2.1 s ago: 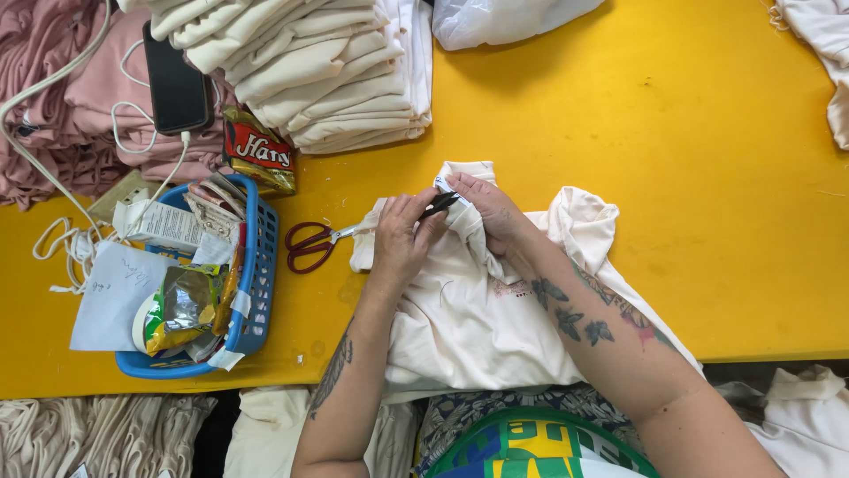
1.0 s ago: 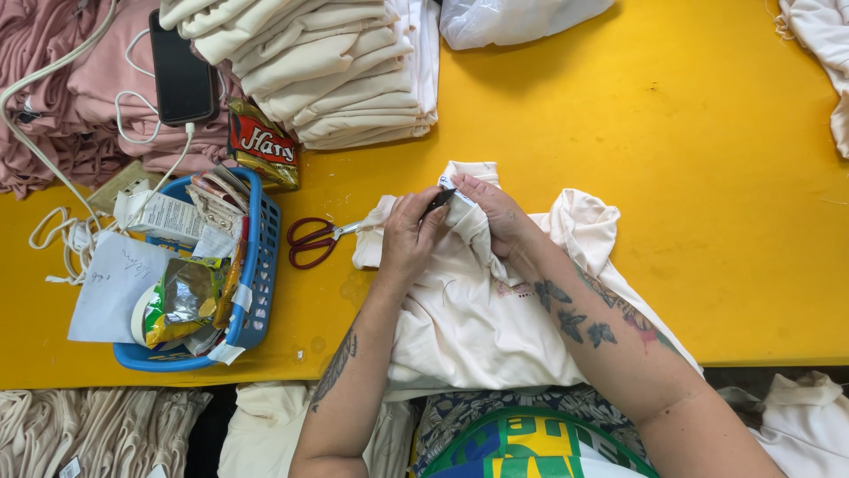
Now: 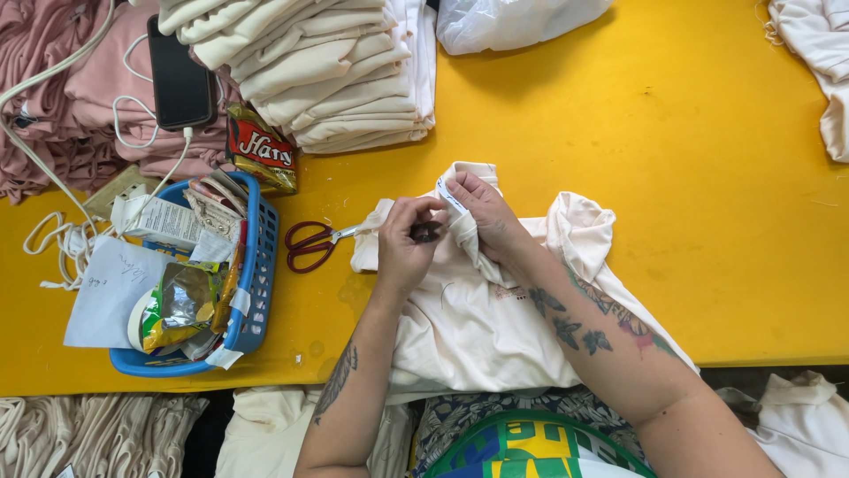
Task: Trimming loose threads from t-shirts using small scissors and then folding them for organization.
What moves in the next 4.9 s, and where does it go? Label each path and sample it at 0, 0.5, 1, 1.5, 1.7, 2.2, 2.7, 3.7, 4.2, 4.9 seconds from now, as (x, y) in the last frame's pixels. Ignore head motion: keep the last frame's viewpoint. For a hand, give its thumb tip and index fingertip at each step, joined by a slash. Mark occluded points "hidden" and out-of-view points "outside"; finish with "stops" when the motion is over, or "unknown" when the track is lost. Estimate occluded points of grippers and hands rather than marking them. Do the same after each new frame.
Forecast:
black thread snips: (426, 231) (436, 234) (428, 228) (414, 225) (425, 212) (451, 201) (446, 198) (424, 224) stops
left hand: (450, 215)/(443, 205) (446, 211)/(445, 210) (445, 209)/(441, 202) (439, 211)/(435, 210) (454, 217)/(424, 183) (446, 212)/(448, 187) (441, 211)/(445, 186) (449, 212)/(446, 202) (442, 216)/(442, 212) (446, 215)/(444, 210)
right hand: (448, 181)/(447, 185) (454, 181)/(454, 185) (453, 178)/(452, 182) (458, 176)/(456, 181) (459, 172)/(455, 177) (458, 177)/(453, 180) (457, 177)/(452, 182) (456, 178)/(453, 182) (468, 171)/(465, 178) (462, 175)/(460, 182)

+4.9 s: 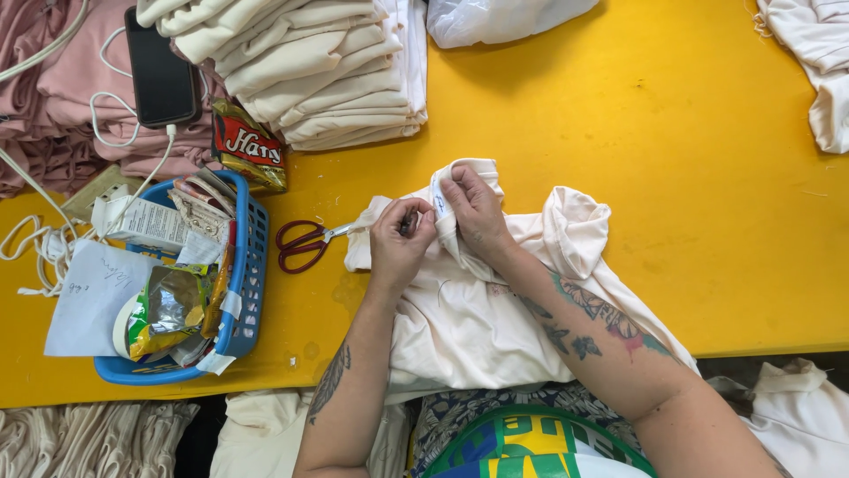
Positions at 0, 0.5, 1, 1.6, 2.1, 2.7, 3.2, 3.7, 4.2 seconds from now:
black thread snips: (409, 222) (378, 211) (440, 204) (438, 203) (439, 204) (407, 217) (398, 221) (401, 227) (405, 227)
left hand: (434, 213)/(432, 209) (394, 197)/(397, 191) (441, 217)/(440, 198) (438, 216)/(438, 198) (438, 216)/(440, 195) (432, 208)/(433, 202) (423, 207)/(422, 199) (428, 210)/(428, 202) (428, 212)/(427, 209)
right hand: (449, 174)/(447, 180) (452, 168)/(449, 175) (452, 172)/(447, 176) (449, 174)/(444, 179) (448, 176)/(443, 178) (445, 175)/(444, 181) (432, 190)/(425, 183) (435, 187)/(436, 190) (431, 194)/(435, 197)

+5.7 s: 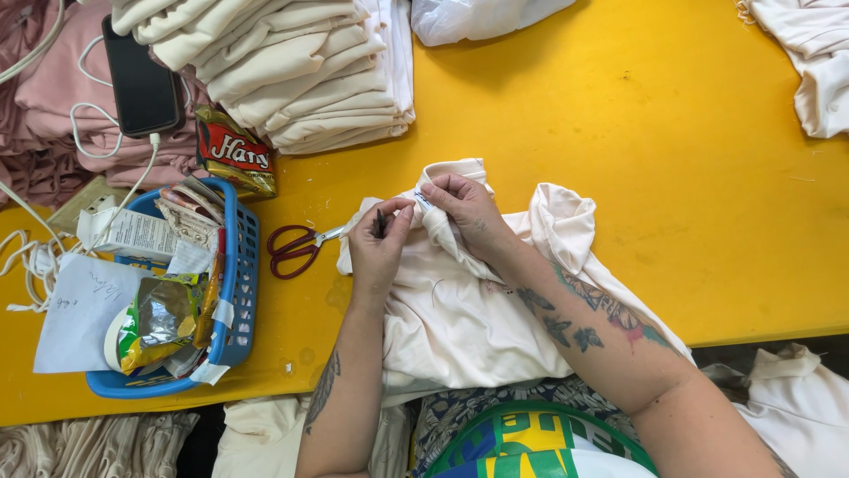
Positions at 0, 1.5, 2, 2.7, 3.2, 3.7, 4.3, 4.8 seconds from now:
cream FUBU t-shirt: (472, 309) (472, 309) (473, 309) (502, 301) (525, 299) (505, 315) stops
black thread snips: (381, 223) (420, 201) (412, 199) (403, 213) (454, 201) (387, 219) (424, 266) (336, 225)
left hand: (410, 209)/(410, 203) (419, 213)/(419, 189) (409, 211)/(414, 193) (417, 203)/(405, 189) (470, 198)/(469, 192) (425, 216)/(434, 212) (428, 280)/(425, 245) (367, 210)/(370, 210)
right hand: (418, 184)/(419, 189) (435, 179)/(427, 186) (428, 183)/(423, 189) (552, 227)/(540, 239) (577, 231)/(588, 231) (466, 230)/(461, 229) (461, 243)/(457, 243) (542, 232)/(534, 228)

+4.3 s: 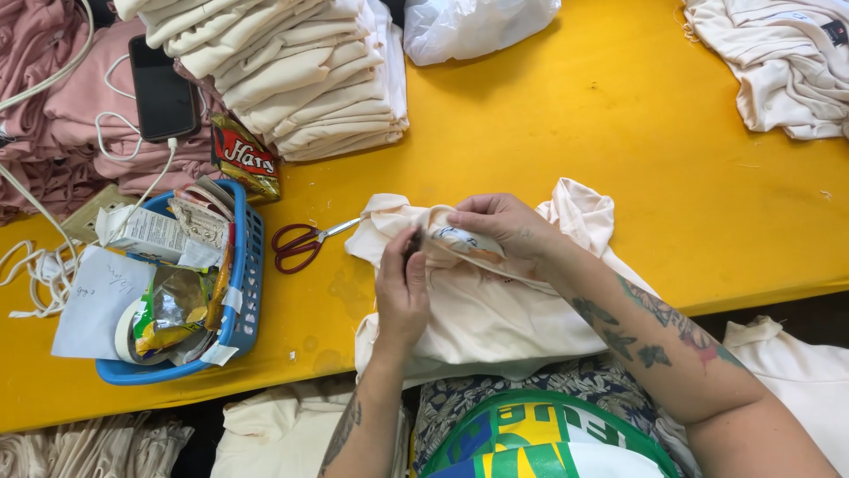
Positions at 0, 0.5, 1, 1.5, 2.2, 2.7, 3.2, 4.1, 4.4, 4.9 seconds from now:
cream FUBU t-shirt: (488, 295) (490, 295) (485, 295) (489, 296) (493, 282) (498, 275) (542, 61) (506, 231) (513, 239) (514, 220)
black thread snips: (413, 243) (332, 215) (321, 217) (316, 226) (379, 235) (282, 187) stops
left hand: (416, 253)/(413, 225) (361, 200)/(363, 201) (349, 200)/(351, 202) (344, 210)/(342, 214) (408, 220)/(389, 196) (396, 274)/(393, 273) (189, 46)/(176, 36) (430, 185)/(421, 163) (424, 168)/(413, 149) (417, 224)/(419, 227)
right hand: (445, 225)/(442, 227) (516, 216)/(510, 214) (509, 277)/(499, 251) (515, 268)/(512, 216) (542, 191)/(554, 143) (589, 290)/(573, 277) unknown

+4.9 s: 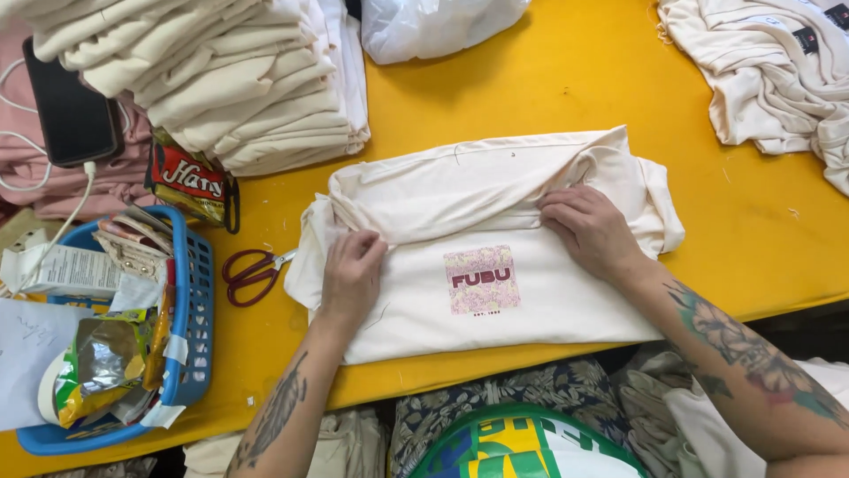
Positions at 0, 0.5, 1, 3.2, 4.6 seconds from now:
cream FUBU t-shirt: (483, 250) (483, 254) (485, 267) outside outside
cream FUBU t-shirt: hidden hidden hidden outside (536, 96)
left hand: (382, 247)/(385, 250) (390, 253)/(375, 235) (368, 203)/(352, 186) (632, 444)/(626, 430) (679, 144)/(628, 28)
right hand: (542, 219)/(542, 217) (542, 241)/(535, 228) (544, 259)/(540, 238) unknown

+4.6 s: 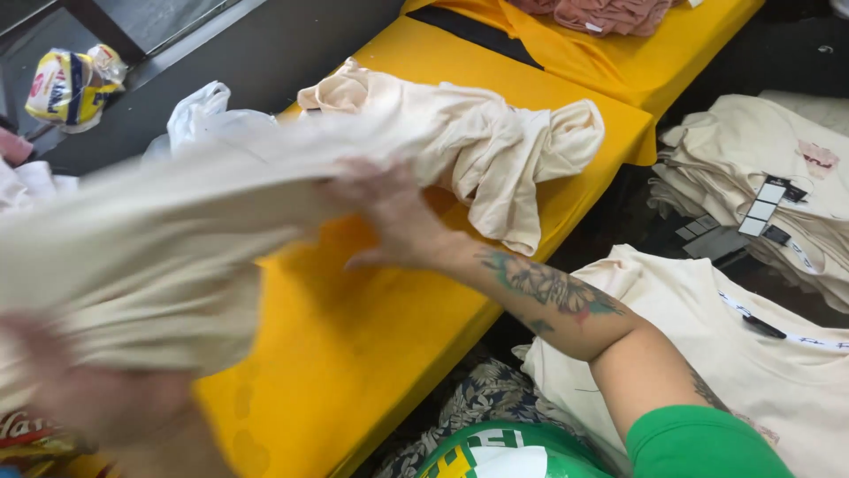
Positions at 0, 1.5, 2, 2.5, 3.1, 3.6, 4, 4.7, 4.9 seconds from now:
cream FUBU t-shirt: (199, 232) (295, 262) stops
left hand: (359, 198)/(285, 148) (169, 416)/(143, 386) outside outside outside outside outside outside outside

